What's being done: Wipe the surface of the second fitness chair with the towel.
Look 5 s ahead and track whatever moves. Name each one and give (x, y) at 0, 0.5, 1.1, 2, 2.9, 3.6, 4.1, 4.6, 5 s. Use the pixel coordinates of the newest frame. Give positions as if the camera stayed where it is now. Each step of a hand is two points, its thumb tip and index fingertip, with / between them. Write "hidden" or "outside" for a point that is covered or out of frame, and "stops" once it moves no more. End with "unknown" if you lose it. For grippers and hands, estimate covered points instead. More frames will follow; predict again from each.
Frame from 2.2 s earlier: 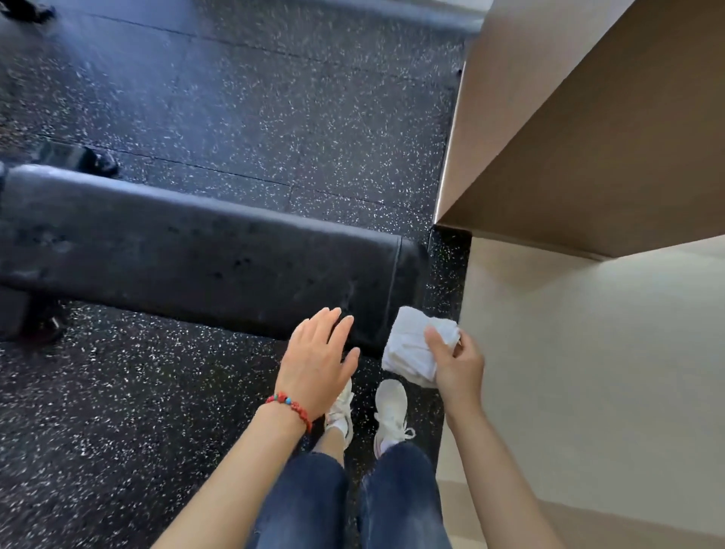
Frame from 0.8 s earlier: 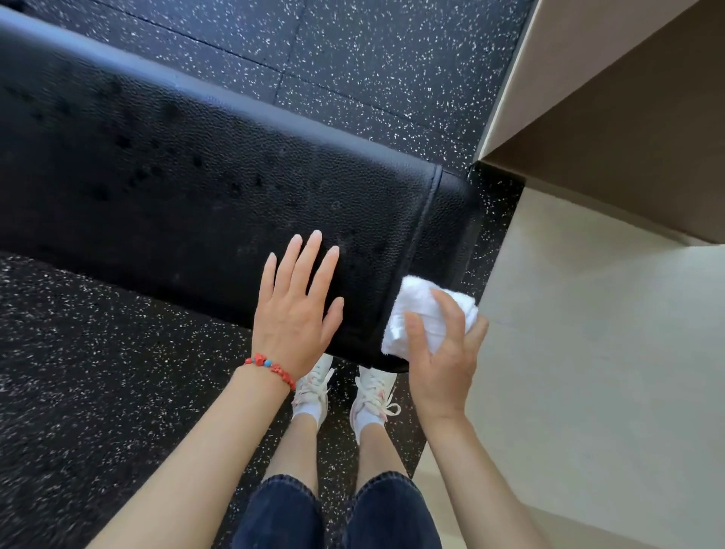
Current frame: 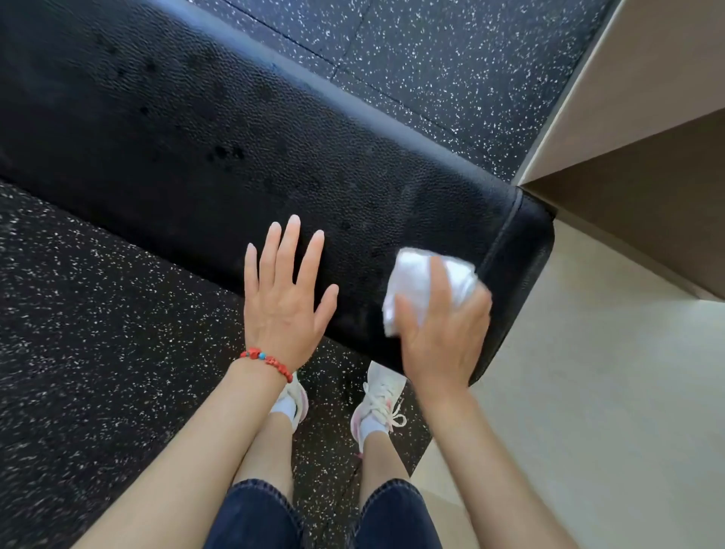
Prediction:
white folded towel: (426, 290) (406, 209) (346, 200) (282, 193) (165, 69) (116, 25) outside (20, 98) outside
left hand: (327, 277)/(312, 230) (254, 237)/(236, 193) (240, 237)/(227, 190) (185, 228)/(160, 183) (115, 194)/(80, 161) outside outside outside outside
right hand: (399, 290)/(435, 259) (375, 212)/(417, 183) (324, 201)/(355, 169) (253, 198)/(276, 161) (129, 71)/(161, 36) (83, 25)/outside outside outside/(27, 62) outside

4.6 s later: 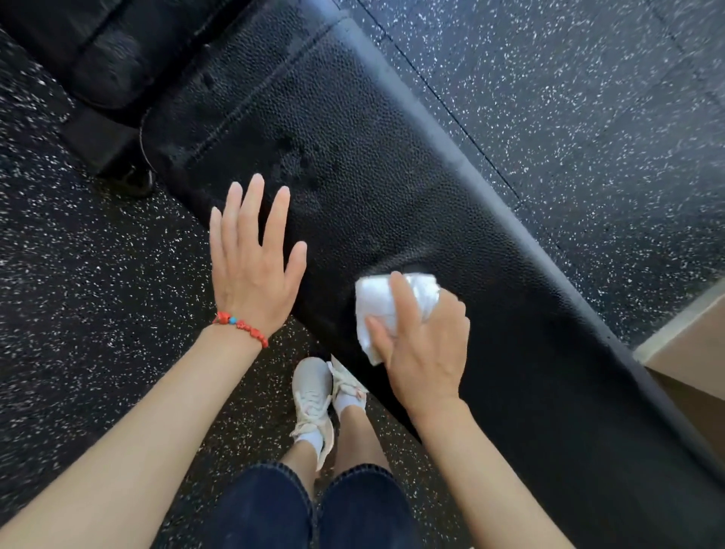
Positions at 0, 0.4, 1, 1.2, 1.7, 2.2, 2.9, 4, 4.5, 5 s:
white folded towel: (391, 311) (405, 196) (365, 143) (281, 215) (255, 170) (242, 81) outside outside outside outside
left hand: (296, 235)/(278, 188) (292, 234)/(278, 188) (215, 171)/(212, 120) (204, 166)/(208, 121) (109, 46)/outside (110, 44)/outside (94, 45)/outside outside outside outside
right hand: (374, 307)/(400, 274) (383, 196)/(420, 169) (338, 135)/(384, 124) (260, 204)/(304, 190) (238, 156)/(282, 143) (216, 76)/(267, 64) outside outside outside outside

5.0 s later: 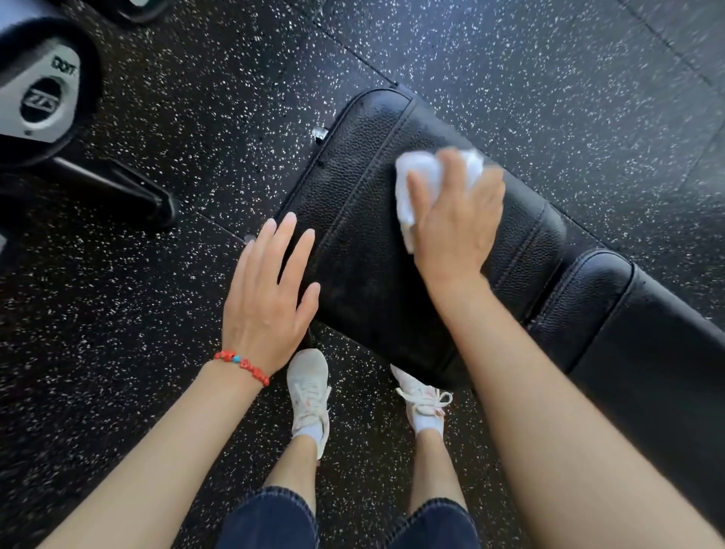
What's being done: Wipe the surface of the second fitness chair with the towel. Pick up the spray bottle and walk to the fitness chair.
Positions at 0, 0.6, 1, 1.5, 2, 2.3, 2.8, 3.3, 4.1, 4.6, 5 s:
white folded towel: (433, 190) (401, 162) (376, 301) (405, 386) outside hidden hidden hidden hidden hidden hidden
left hand: (309, 274)/(302, 228) (307, 282)/(298, 235) (303, 315)/(294, 269) (271, 389)/(249, 320) unknown
right hand: (417, 170)/(445, 160) (385, 147)/(415, 135) (359, 290)/(383, 273) (418, 345)/(429, 325) outside/(663, 482) unknown

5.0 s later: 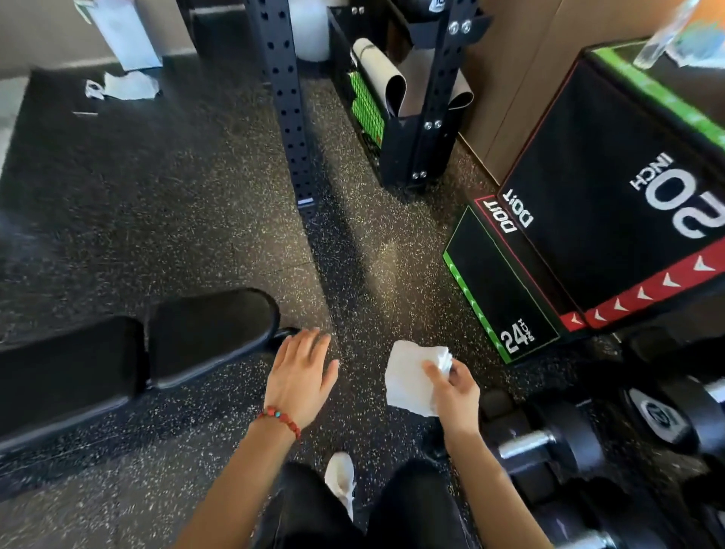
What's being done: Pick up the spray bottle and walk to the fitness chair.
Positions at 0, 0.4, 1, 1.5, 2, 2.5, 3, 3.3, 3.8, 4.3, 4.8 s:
white folded towel: (416, 377) (427, 268) (464, 170) (515, 123) (584, 107) (636, 81) (643, 85) (641, 97) (591, 150) (478, 188) (321, 207)
clear spray bottle: (665, 35) (665, 35) (665, 35) (665, 35) (665, 35) (665, 35) (671, 36) (665, 44) (625, 102) (529, 151) (388, 188)
left hand: (334, 352)/(321, 350) (369, 255)/(357, 256) (422, 153)/(411, 160) (480, 92)/(474, 99) (554, 80)/(551, 84) (638, 31)/(636, 30) (684, 30)/(682, 25) (689, 28)/(684, 27) (668, 77)/(634, 104) (567, 139)/(534, 152) (383, 174)/(374, 193)
right hand: (425, 362)/(430, 361) (436, 257)/(439, 257) (470, 163)/(475, 164) (526, 117)/(528, 121) (599, 102)/(600, 104) (653, 73)/(652, 79) (660, 84)/(659, 83) (657, 97)/(655, 97) (602, 152)/(606, 157) (481, 191)/(481, 201) (308, 210)/(304, 215)

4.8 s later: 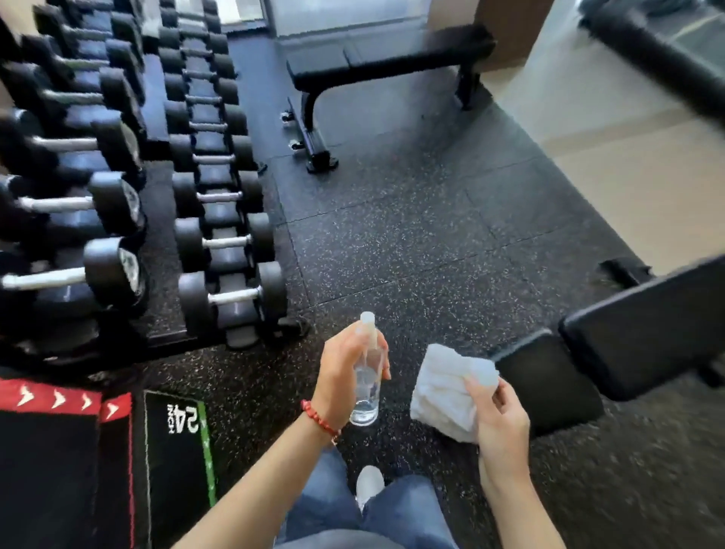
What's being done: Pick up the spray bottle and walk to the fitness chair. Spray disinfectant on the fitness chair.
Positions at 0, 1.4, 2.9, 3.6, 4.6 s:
white folded towel: (451, 391) (648, 464) outside outside outside
clear spray bottle: (367, 374) (519, 373) (656, 247) outside outside
left hand: (383, 332)/(388, 351) (565, 353)/(541, 376) outside/(663, 259) outside outside
right hand: (467, 376)/(470, 368) (678, 474)/(682, 474) outside outside outside

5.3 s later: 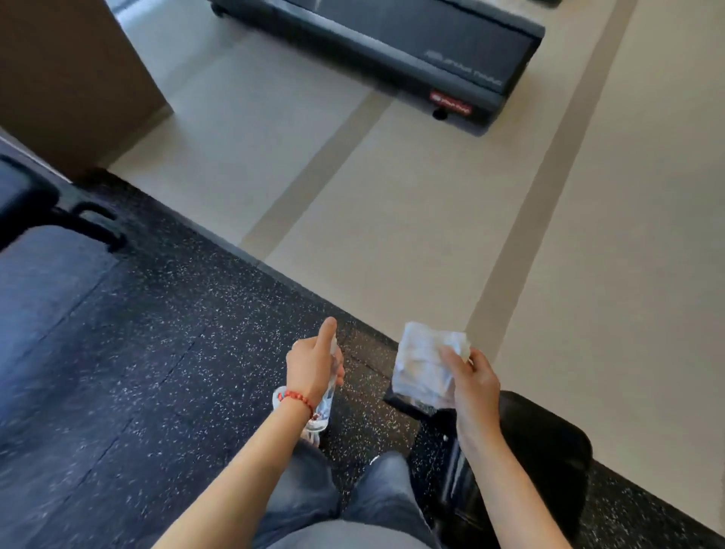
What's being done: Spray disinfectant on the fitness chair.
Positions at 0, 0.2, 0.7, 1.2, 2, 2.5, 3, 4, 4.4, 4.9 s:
white folded towel: (429, 364) (334, 302) (159, 213) (41, 112) outside outside outside outside outside outside
clear spray bottle: (326, 391) (239, 345) (83, 277) outside outside outside outside outside outside outside
left hand: (330, 315)/(341, 361) (235, 275)/(252, 320) (52, 227)/(92, 255) outside outside outside outside outside outside outside
right hand: (441, 348)/(441, 345) (340, 283)/(346, 283) (163, 197)/(165, 195) (34, 96)/(37, 95) outside outside outside outside outside outside

